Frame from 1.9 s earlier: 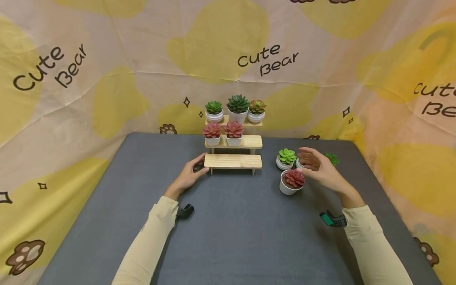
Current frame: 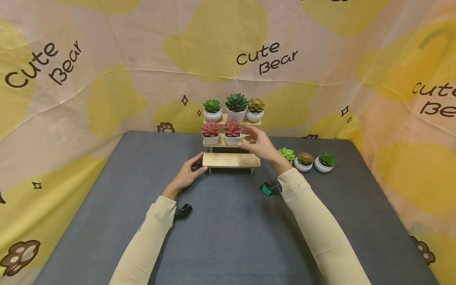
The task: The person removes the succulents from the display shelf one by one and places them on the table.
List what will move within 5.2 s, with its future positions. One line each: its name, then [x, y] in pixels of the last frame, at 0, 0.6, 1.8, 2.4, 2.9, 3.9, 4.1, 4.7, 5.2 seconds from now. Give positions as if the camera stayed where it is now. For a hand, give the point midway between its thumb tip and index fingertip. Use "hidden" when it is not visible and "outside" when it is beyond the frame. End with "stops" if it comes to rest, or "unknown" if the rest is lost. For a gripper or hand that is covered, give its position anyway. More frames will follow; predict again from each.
pink succulent in angular white pot: [232, 133] [233, 133] [244, 135] [258, 146] [274, 153] [309, 159] [313, 158] [318, 163] [320, 166]
right hand: [237, 134] [232, 131] [245, 136] [261, 146] [276, 154] [312, 162] [314, 161] [319, 165] [322, 169]

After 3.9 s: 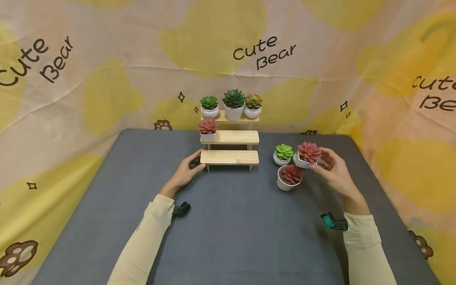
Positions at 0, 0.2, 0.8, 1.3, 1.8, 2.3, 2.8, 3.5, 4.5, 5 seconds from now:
pink succulent in angular white pot: [308, 155] [312, 155] [317, 159] [319, 163] [318, 169] [316, 175] stops
right hand: [310, 158] [313, 157] [318, 161] [321, 166] [320, 170] [319, 176] [318, 178] [316, 178] [318, 175] [323, 168]

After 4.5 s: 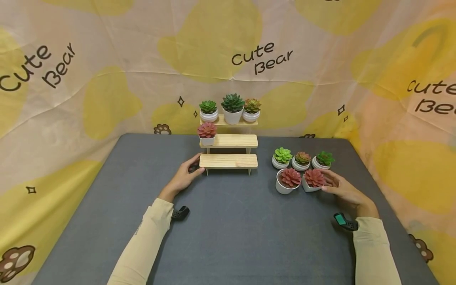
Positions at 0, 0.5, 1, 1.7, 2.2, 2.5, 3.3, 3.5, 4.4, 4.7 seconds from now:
right hand: [317, 178] [322, 171] [322, 165] [299, 168] [272, 169] [257, 162] [229, 142] [223, 137] [207, 133] [206, 133]

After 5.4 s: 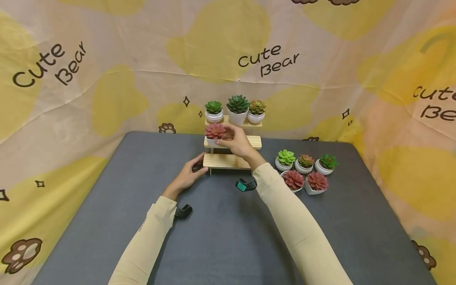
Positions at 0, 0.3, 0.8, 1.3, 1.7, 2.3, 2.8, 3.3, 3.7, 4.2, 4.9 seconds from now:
pink succulent in white pot: [215, 135] [218, 136] [221, 140] [233, 147] [249, 152] [276, 157] [307, 159] [323, 161] [329, 165] [337, 169] [344, 174]
right hand: [215, 134] [218, 135] [221, 139] [232, 147] [249, 152] [277, 158] [308, 159] [323, 163] [331, 168] [339, 172] [346, 177]

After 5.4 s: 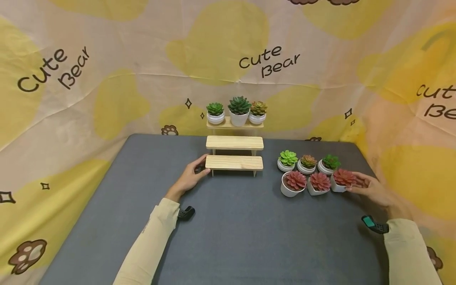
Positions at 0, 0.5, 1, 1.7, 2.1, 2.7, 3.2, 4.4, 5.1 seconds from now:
right hand: [345, 181] [343, 183] [342, 184] [344, 181] [351, 170] [334, 148] [303, 137] [255, 113] [255, 113]

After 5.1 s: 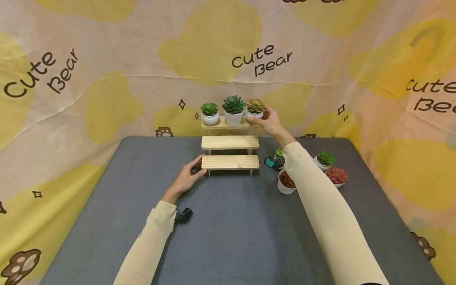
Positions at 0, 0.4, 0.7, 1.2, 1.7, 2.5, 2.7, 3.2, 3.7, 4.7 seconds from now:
yellow-green succulent in ribbed white pot: [255, 111] [261, 107] [264, 108] [267, 109] [269, 116] [275, 128] [277, 131] [279, 141] [282, 151] [295, 166]
right hand: [250, 112] [256, 109] [259, 110] [263, 112] [265, 119] [271, 130] [272, 134] [274, 142] [278, 151] [290, 167]

